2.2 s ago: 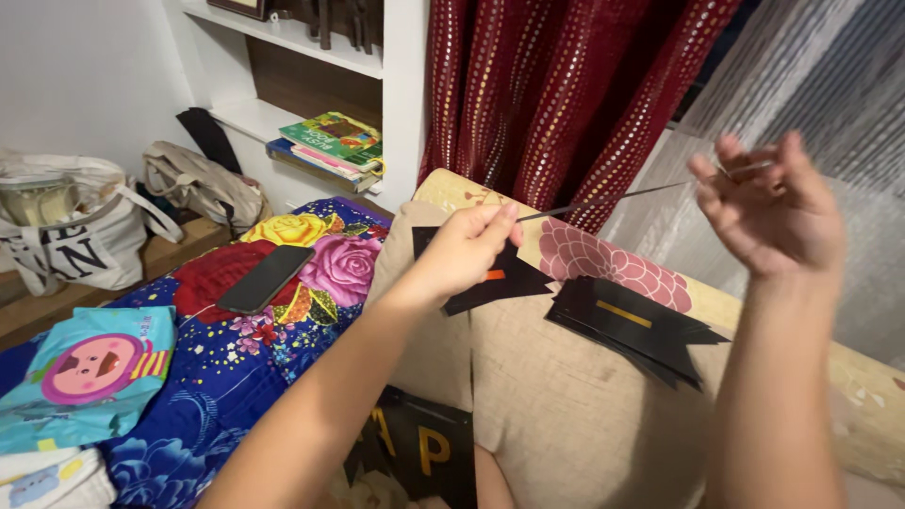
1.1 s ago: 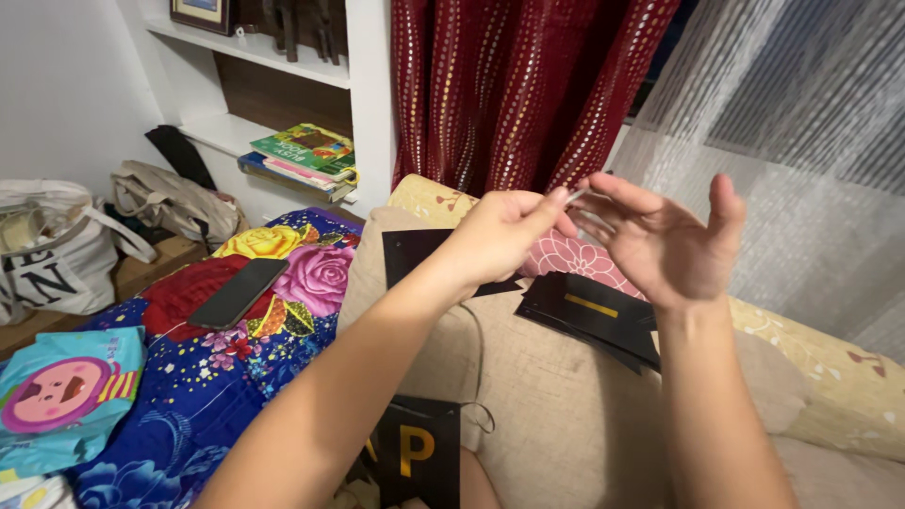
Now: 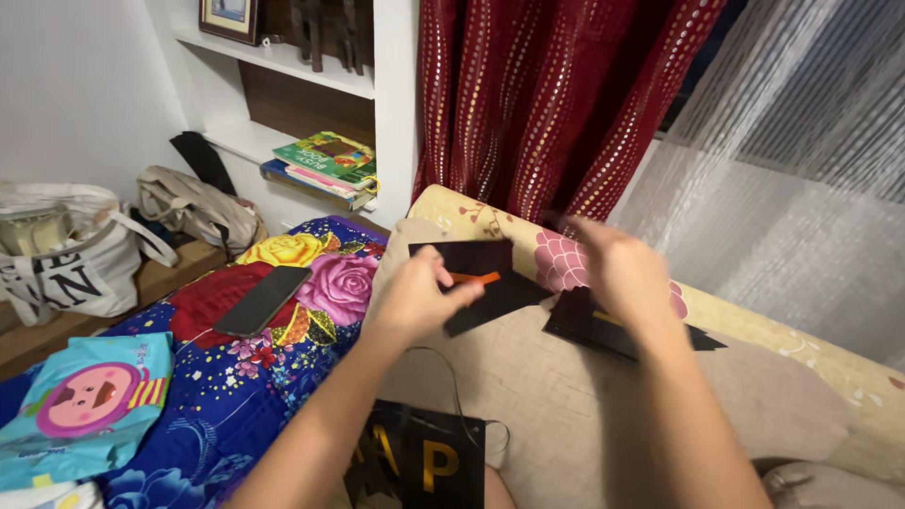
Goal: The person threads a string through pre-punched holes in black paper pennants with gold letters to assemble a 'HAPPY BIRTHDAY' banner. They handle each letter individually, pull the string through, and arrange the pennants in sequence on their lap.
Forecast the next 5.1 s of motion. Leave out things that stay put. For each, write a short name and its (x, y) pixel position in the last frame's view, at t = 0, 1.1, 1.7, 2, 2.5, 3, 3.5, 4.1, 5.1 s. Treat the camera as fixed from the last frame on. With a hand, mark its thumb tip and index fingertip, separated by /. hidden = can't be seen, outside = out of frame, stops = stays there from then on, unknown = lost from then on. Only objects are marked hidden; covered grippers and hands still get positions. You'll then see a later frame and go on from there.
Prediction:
black pennant with gold R: hidden (645, 330) (645, 330) (645, 330) (645, 330) (645, 330) (645, 330) (645, 330) (676, 291)
black pennant with gold T: hidden (465, 272) (479, 262) (459, 261) (489, 224) (465, 273) (473, 273) hidden hidden
left hand: (474, 289)/(438, 279) (436, 276)/(401, 268) (442, 270)/(400, 257) (437, 269)/(393, 255) (423, 275)/(393, 267) (421, 274)/(389, 259) (423, 278)/(404, 262) (427, 287)/(417, 267) (581, 307)/(554, 292)
right hand: (578, 265)/(571, 231) (533, 230)/(533, 222) (578, 237)/(583, 231) (475, 279)/(480, 262) (510, 228)/(511, 224) (473, 291)/(483, 289) (486, 255)/(498, 251) (549, 213)/(543, 200) (684, 306)/(675, 302)

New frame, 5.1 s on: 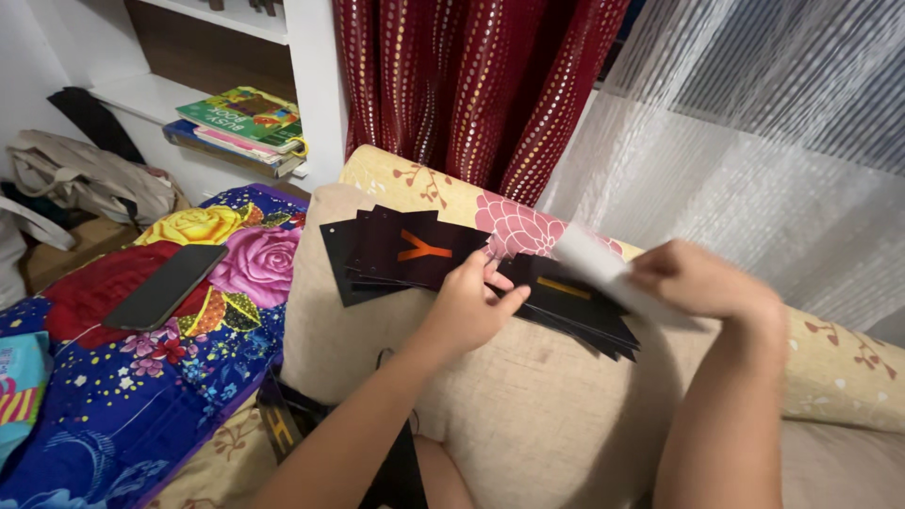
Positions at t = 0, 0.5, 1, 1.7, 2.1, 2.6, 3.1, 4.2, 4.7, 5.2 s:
thin black string: (385, 353) (416, 241) (461, 258) (388, 369) (380, 376) (410, 375) (419, 373) (337, 397) hidden hidden
black pennant with gold R: (615, 271) (427, 257) (413, 265) (413, 265) (413, 265) (413, 265) (413, 265) hidden hidden hidden
black pennant with gold I: (564, 288) (564, 288) (595, 312) (595, 301) (638, 266) (585, 272) (600, 276) (395, 272) (464, 214) (476, 202)
black pennant with gold H: hidden hidden hidden hidden (582, 296) (560, 291) (582, 307) (400, 279) (416, 256) (480, 213)
left hand: (522, 285)/(494, 270) (398, 249)/(409, 275) (443, 267)/(438, 303) (520, 295)/(516, 324) (535, 315)/(509, 318) (543, 314)/(522, 314) (557, 327)/(542, 310) (360, 255)/(334, 254) (409, 274)/(374, 267) (405, 272)/(383, 264)
right hand: (627, 278)/(620, 273) (435, 312)/(436, 262) (611, 366)/(606, 316) (650, 331)/(636, 309) (688, 288)/(692, 272) (573, 331)/(566, 284) (588, 349)/(604, 298) (417, 300)/(421, 291) (467, 274)/(461, 269) (476, 271)/(470, 247)

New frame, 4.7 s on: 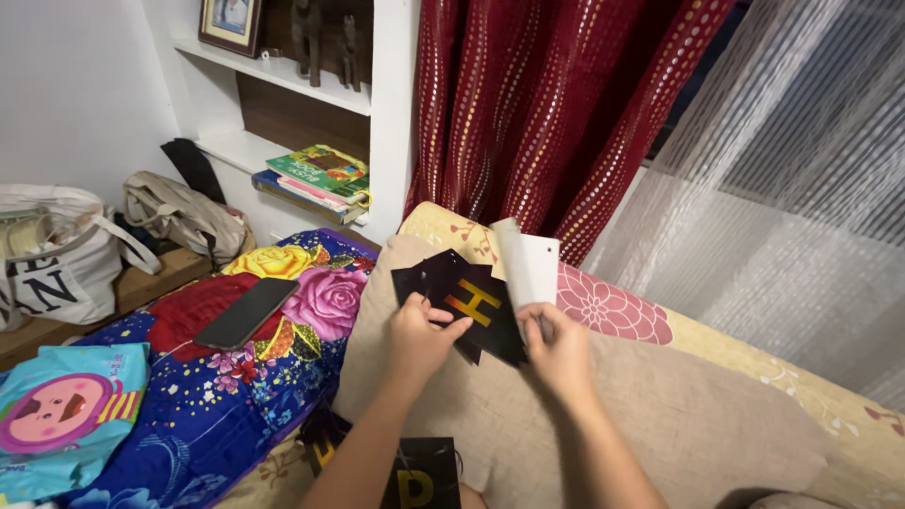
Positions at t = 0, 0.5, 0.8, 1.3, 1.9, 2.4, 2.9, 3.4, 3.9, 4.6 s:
thin black string: hidden hidden hidden (442, 280) (417, 413) (429, 366) (444, 311) (510, 298) (458, 343) (466, 341)
black pennant with gold P: hidden (467, 291) (479, 284) (476, 297) (457, 268) (471, 295) (534, 325) (572, 351) (550, 368) (535, 378)
black pennant with gold I: (526, 269) (537, 259) hidden hidden hidden hidden hidden hidden (489, 302) (489, 302)
black pennant with gold H: (472, 303) (534, 269) hidden hidden hidden hidden hidden hidden hidden hidden
left hand: (466, 318)/(434, 309) (459, 316)/(440, 307) (461, 315)/(439, 307) (463, 305)/(439, 309) (455, 287)/(426, 295) (437, 323)/(385, 335) (488, 348)/(434, 351) (485, 301)/(492, 332) (488, 331)/(499, 331) (495, 334)/(499, 340)
right hand: (520, 323)/(514, 317) (529, 321)/(525, 298) (488, 329)/(523, 290) (501, 325)/(504, 313) (484, 335)/(492, 303) (488, 336)/(493, 335) (571, 315)/(561, 296) (607, 327)/(591, 316) (583, 344)/(574, 323) (532, 369)/(576, 341)

